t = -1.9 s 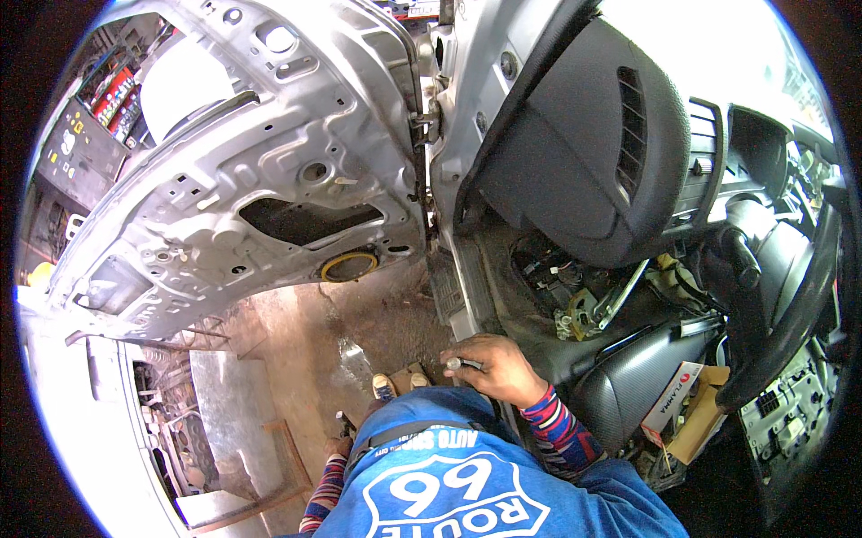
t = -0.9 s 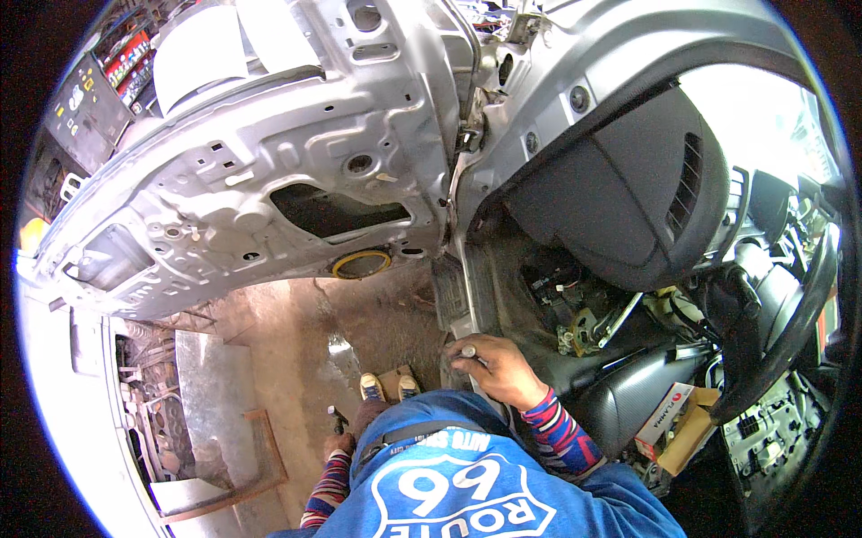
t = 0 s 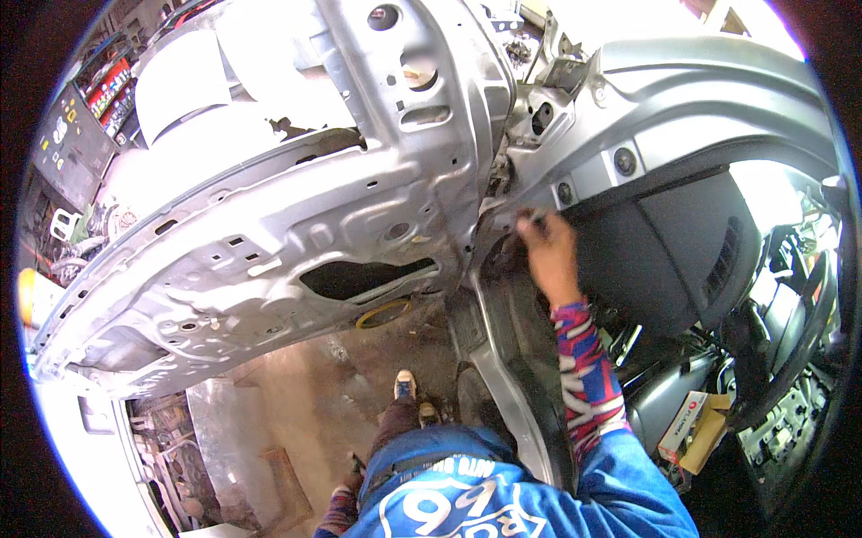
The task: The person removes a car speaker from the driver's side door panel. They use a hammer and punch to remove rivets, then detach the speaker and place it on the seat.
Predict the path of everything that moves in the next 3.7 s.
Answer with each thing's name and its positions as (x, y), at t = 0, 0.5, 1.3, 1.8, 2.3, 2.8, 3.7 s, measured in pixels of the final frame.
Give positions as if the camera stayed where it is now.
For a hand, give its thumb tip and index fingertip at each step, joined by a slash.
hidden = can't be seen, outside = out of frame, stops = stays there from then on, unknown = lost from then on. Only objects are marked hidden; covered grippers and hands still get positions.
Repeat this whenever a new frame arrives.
small hammer with dark handle: (356, 465) (340, 418) (368, 480) (385, 431) (401, 381) (356, 370) (324, 383)
steel punch: (529, 223) (476, 318) (403, 335) (373, 313) (373, 319) (357, 310) (355, 308)
left hand: (362, 469)/(357, 471) (349, 430)/(338, 436) (370, 486)/(379, 495) (388, 442)/(389, 448) (403, 389)/(401, 390) (361, 381)/(358, 374) (332, 380)/(323, 364)
right hand: (521, 223)/(523, 212) (476, 310)/(481, 305) (402, 334)/(404, 328) (368, 318)/(369, 313) (369, 323)/(370, 315) (355, 314)/(355, 306) (355, 313)/(355, 303)

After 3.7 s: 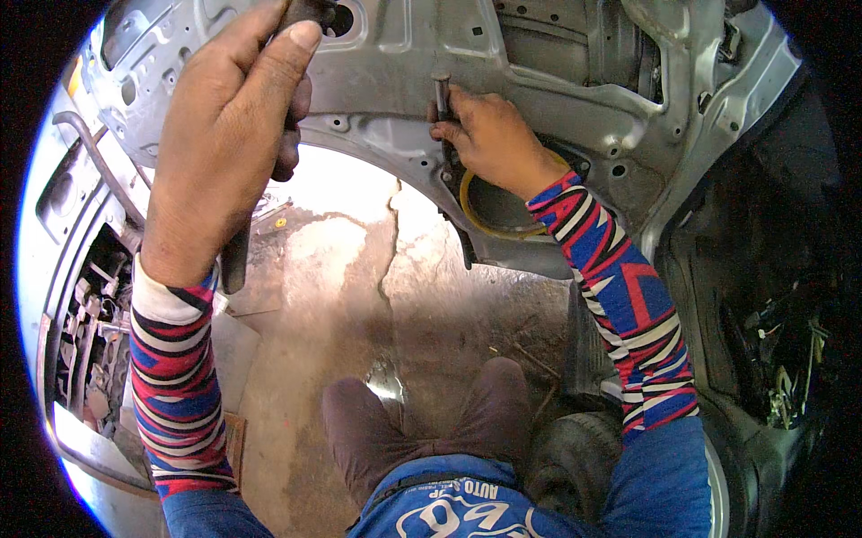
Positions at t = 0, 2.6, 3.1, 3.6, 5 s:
small hammer with dark handle: (276, 81) hidden hidden (176, 142) hidden

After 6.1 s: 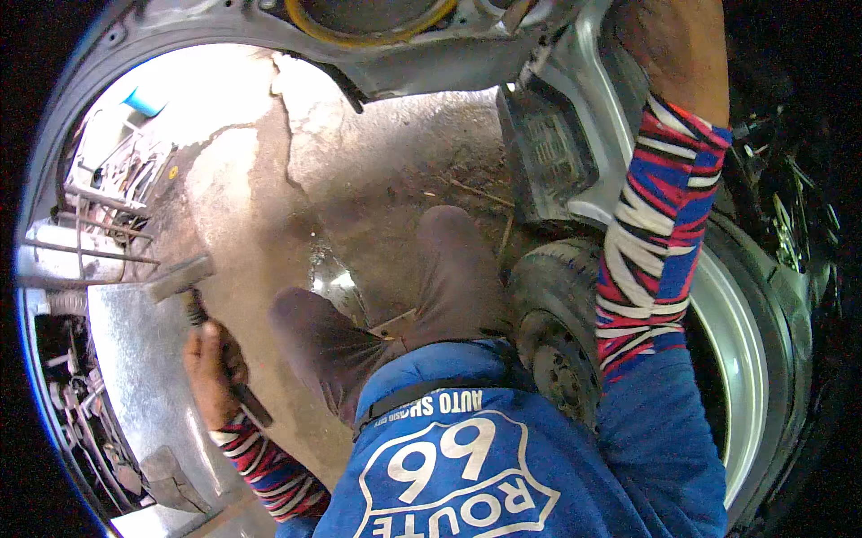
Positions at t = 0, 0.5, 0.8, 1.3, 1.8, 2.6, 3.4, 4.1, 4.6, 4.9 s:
small hammer with dark handle: (201, 320) (280, 305) (283, 336) (283, 394) (286, 421) (296, 345) (326, 302) (324, 297) (316, 304) (306, 314)
steel punch: (523, 11) (622, 79) (515, 195) (501, 262) (492, 263) (500, 181) (533, 178) (569, 167) (575, 164) (586, 167)
small white round fastener: hidden (500, 245) (500, 245) hidden hidden (498, 158) (531, 122) (589, 126) (601, 116) (611, 114)
left hand: (205, 319)/(216, 336) (288, 318)/(288, 332) (295, 349)/(286, 363) (294, 396)/(288, 405) (300, 424)/(297, 434) (310, 352)/(302, 368) (341, 311)/(323, 332) (338, 308)/(324, 327) (329, 316)/(314, 336) (321, 324)/(306, 340)
right hand: outside (642, 43)/(632, 34) (507, 187)/(504, 182) (491, 265)/(496, 263) (482, 262)/(488, 261) (501, 164)/(487, 153) (539, 143)/(529, 133) (591, 151)/(570, 117) (612, 128)/(589, 113) (619, 118)/(600, 113)

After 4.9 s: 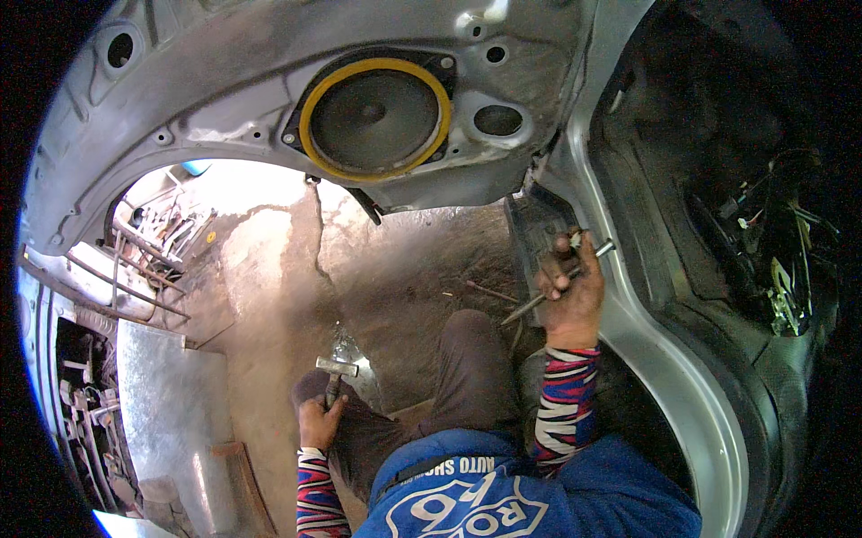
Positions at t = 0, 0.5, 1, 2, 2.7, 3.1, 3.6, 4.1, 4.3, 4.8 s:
small hammer with dark handle: (333, 387) (335, 386) (337, 379) (342, 385) (360, 372) (359, 378) (346, 384) (334, 390) (331, 389) (297, 341)
steel punch: (560, 282) (603, 277) (602, 276) (657, 158) outside outside outside outside outside outside
small white round fastener: (575, 239) (643, 228) (657, 226) hidden hidden hidden hidden hidden hidden hidden
left hand: (344, 397)/(330, 409) (346, 396)/(332, 408) (348, 391)/(334, 402) (351, 392)/(341, 404) (372, 383)/(353, 396) (371, 386)/(355, 395) (359, 395)/(343, 403) (343, 400)/(329, 406) (340, 401)/(327, 408) (304, 354)/(302, 350)
right hand: (592, 233)/(574, 232) (663, 225)/(643, 228) (679, 229)/(654, 228) (703, 143)/(688, 120) outside outside (421, 7)/outside (418, 3)/outside (418, 3)/outside (420, 0)/outside

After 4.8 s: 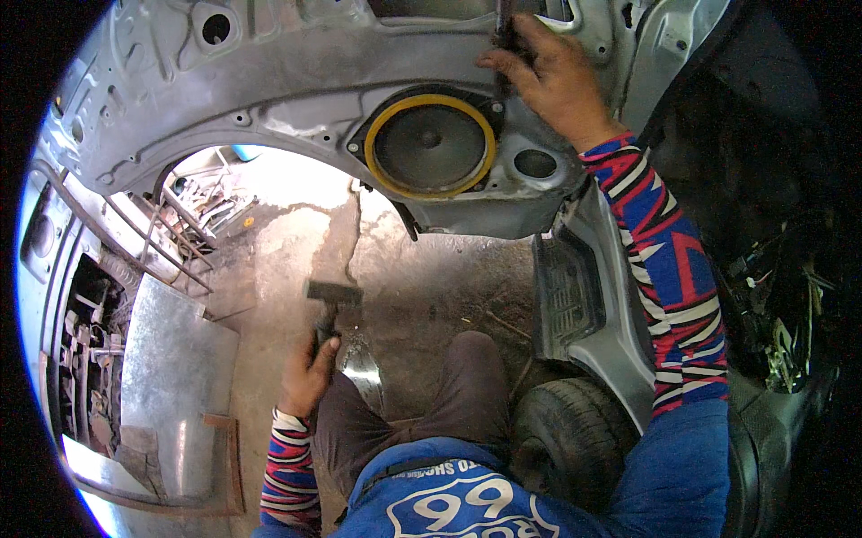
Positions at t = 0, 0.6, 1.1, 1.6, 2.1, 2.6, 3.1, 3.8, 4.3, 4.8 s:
small hammer with dark handle: (326, 327) (256, 111) (220, 55) (267, 90) (195, 67) (216, 34) (281, 17) (397, 19) (332, 13) (241, 89)
steel punch: (502, 43) (485, 38) (489, 42) (490, 43) (510, 42) (508, 46) (502, 48) (495, 49) (493, 48) (481, 46)
left hand: (331, 340)/(329, 337) outside outside unknown
right hand: (491, 53)/(505, 37) (469, 58)/(480, 31) (483, 54)/(492, 39) (482, 58)/(490, 36) (486, 50)/(495, 38) (490, 60)/(500, 48) (486, 64)/(497, 48) (474, 67)/(487, 44) (473, 64)/(485, 46) (467, 61)/(475, 32)

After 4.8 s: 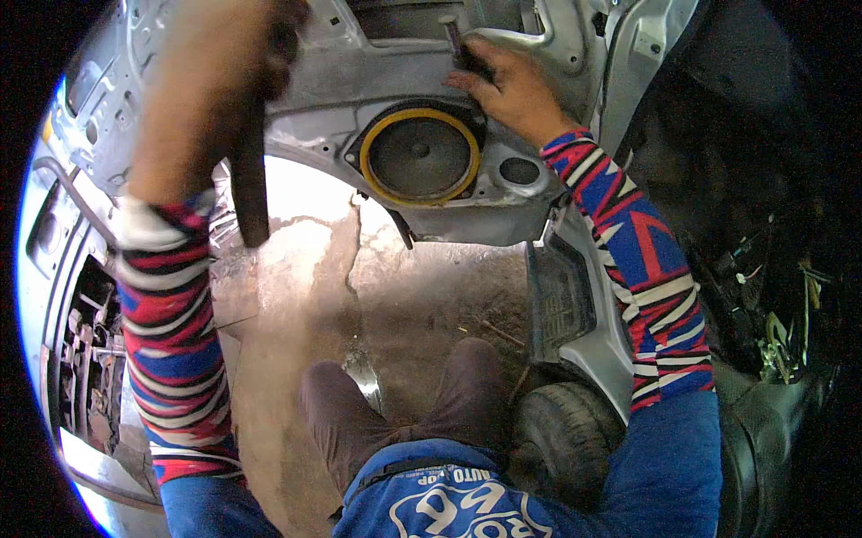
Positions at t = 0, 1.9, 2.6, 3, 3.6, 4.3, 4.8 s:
small hammer with dark handle: (253, 101) (329, 63) (259, 283) (306, 397) (325, 408) stops
steel punch: (463, 62) (448, 76) (544, 72) (580, 164) (472, 158) (500, 162) (543, 176)
left hand: outside (342, 48)/(329, 72) (268, 278)/(270, 303) (315, 402)/(317, 414) (337, 418)/(335, 423) (336, 414)/(338, 422) (333, 415)/(327, 429)
right hand: (451, 77)/(458, 49) (431, 92)/(432, 59) (536, 39)/(534, 39) (570, 146)/(567, 150) (460, 156)/(489, 124) (483, 157)/(507, 142) (549, 157)/(545, 154)

